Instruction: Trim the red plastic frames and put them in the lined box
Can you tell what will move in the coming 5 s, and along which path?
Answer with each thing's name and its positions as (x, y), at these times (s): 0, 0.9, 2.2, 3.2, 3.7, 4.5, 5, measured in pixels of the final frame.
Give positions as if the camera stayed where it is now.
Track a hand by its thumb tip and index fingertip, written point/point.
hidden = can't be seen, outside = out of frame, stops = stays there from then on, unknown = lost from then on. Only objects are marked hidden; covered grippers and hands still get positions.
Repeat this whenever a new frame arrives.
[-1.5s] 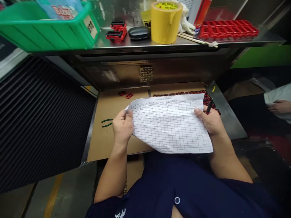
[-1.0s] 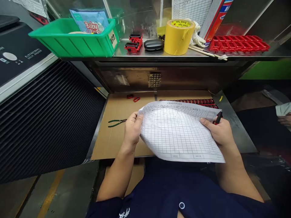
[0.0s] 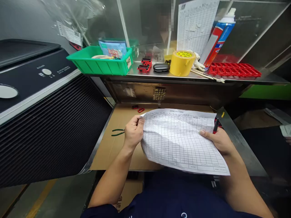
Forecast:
white printed paper form: (183, 140) (150, 117) (170, 123) (164, 121) (95, 8) (112, 56) (110, 58)
red and black pen: (216, 126) (194, 114) (196, 137) (185, 114) (135, 14) (89, 31) (100, 33)
left hand: (145, 116)/(146, 119) (124, 113)/(118, 107) (149, 126)/(148, 124) (157, 123)/(155, 107) (63, 1)/outside (86, 54)/(91, 60) (90, 57)/(97, 66)
right hand: (198, 131)/(199, 128) (179, 120)/(178, 116) (187, 134)/(183, 127) (170, 118)/(170, 117) (118, 22)/(124, 32) (89, 32)/(88, 33) (87, 20)/(87, 21)

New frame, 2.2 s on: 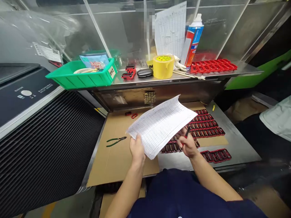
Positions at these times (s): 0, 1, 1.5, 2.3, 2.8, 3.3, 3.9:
white printed paper form: (161, 125) (153, 124) (63, 26) (92, 69) (91, 71) (87, 71) (92, 71)
red and black pen: (186, 134) (171, 115) (102, 29) (63, 49) (74, 49) (63, 40) hidden
left hand: (141, 132)/(140, 130) (147, 128)/(143, 112) (27, 25)/(35, 19) (64, 71)/(70, 76) (69, 74)/(79, 81) (69, 73)/(79, 81) (72, 71)/(78, 80)
right hand: (176, 133)/(173, 127) (157, 121)/(158, 120) (86, 38)/(95, 46) (63, 50)/(61, 50) (58, 39)/(58, 40) (53, 10)/(47, 32) (78, 55)/(72, 55)

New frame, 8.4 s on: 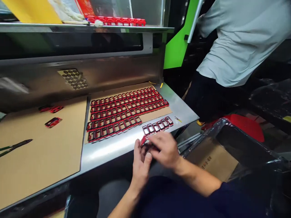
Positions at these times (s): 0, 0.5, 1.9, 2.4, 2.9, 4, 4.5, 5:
pair of red and black plastic frames: (145, 142) (129, 191) (130, 192) (140, 176) (142, 185) (144, 178) (146, 182) (145, 192)
left hand: (142, 152)/(134, 142) (118, 191)/(127, 180) (118, 175)/(127, 177) outside outside outside outside outside
right hand: (154, 144)/(150, 130) (125, 209)/(117, 181) (128, 206)/(117, 187) (132, 194)/(132, 175) (136, 204)/(134, 184) (132, 207)/(128, 190) (135, 210)/(131, 191) (139, 217)/(135, 194)

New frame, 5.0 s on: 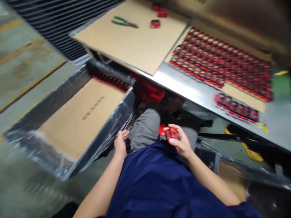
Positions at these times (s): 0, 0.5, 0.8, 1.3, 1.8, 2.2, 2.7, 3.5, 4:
pair of red and black plastic frames: (170, 134) (182, 138) (194, 128) (181, 106) (180, 103) (179, 106) (178, 107) (179, 107) (181, 107)
left hand: (120, 132)/(126, 132) (155, 118)/(153, 116) (209, 127)/(201, 122) (184, 103)/(180, 103) (187, 101)/(178, 100) (184, 109)/(178, 104) (183, 107)/(176, 109) (181, 116)/(184, 97) (179, 115)/(189, 95)
right hand: (169, 140)/(170, 126) (173, 146)/(182, 127) (181, 134)/(195, 114) (175, 115)/(184, 94) (196, 107)/(190, 102) (188, 106)/(182, 109) (184, 111)/(182, 110) (189, 112)/(190, 102) (187, 118)/(184, 103)

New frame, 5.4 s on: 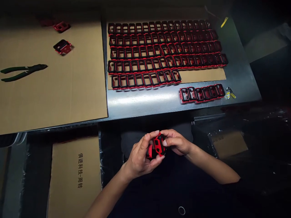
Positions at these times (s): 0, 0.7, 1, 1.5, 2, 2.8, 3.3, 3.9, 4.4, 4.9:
small metal nail clipper: (230, 93) (230, 93) (230, 93) (233, 92) (173, 154) (173, 154) (172, 155) (172, 138) (161, 148) (157, 150)
pair of red and black plastic frames: (156, 147) (153, 143) (153, 142) (154, 145) (158, 151) (158, 151) (158, 151) (144, 154) stops
left hand: (161, 153)/(148, 134) (158, 149)/(145, 126) (153, 147)/(156, 131) (156, 148)/(157, 130) (163, 160)/(163, 137) (161, 157)/(161, 136) (161, 158)/(161, 138) (155, 165)/(144, 142) (153, 165)/(140, 145) (153, 166)/(140, 145)
right hand: (161, 144)/(156, 142) (162, 143)/(156, 138) (160, 142)/(161, 135) (227, 93)/(230, 92) (178, 159)/(173, 155) (172, 160)/(170, 159) (171, 162)/(169, 161) (172, 141)/(169, 137) (163, 152)/(160, 147) (162, 154)/(158, 147)

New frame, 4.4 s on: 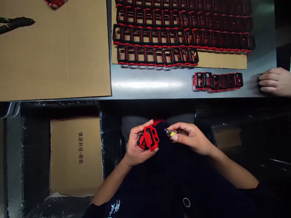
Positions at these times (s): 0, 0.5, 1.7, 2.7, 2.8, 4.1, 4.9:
small metal nail clipper: (170, 133) (167, 134) (179, 123) (166, 102) (163, 91) (163, 85) (163, 85)
pair of red and black plastic frames: (148, 139) (148, 139) (150, 139) (151, 137) (150, 136) (157, 135) (156, 136)
left hand: (158, 149)/(146, 129) (158, 150)/(146, 129) (159, 151)/(148, 129) (159, 146)/(150, 125) (157, 143)/(150, 124) (166, 147)/(145, 118) (155, 143)/(162, 128)
right hand: (170, 138)/(167, 132) (169, 140)/(165, 132) (174, 124)/(174, 127) (163, 105)/(166, 100) (160, 92)/(162, 89) (165, 135)/(160, 137) (163, 138)/(156, 141)

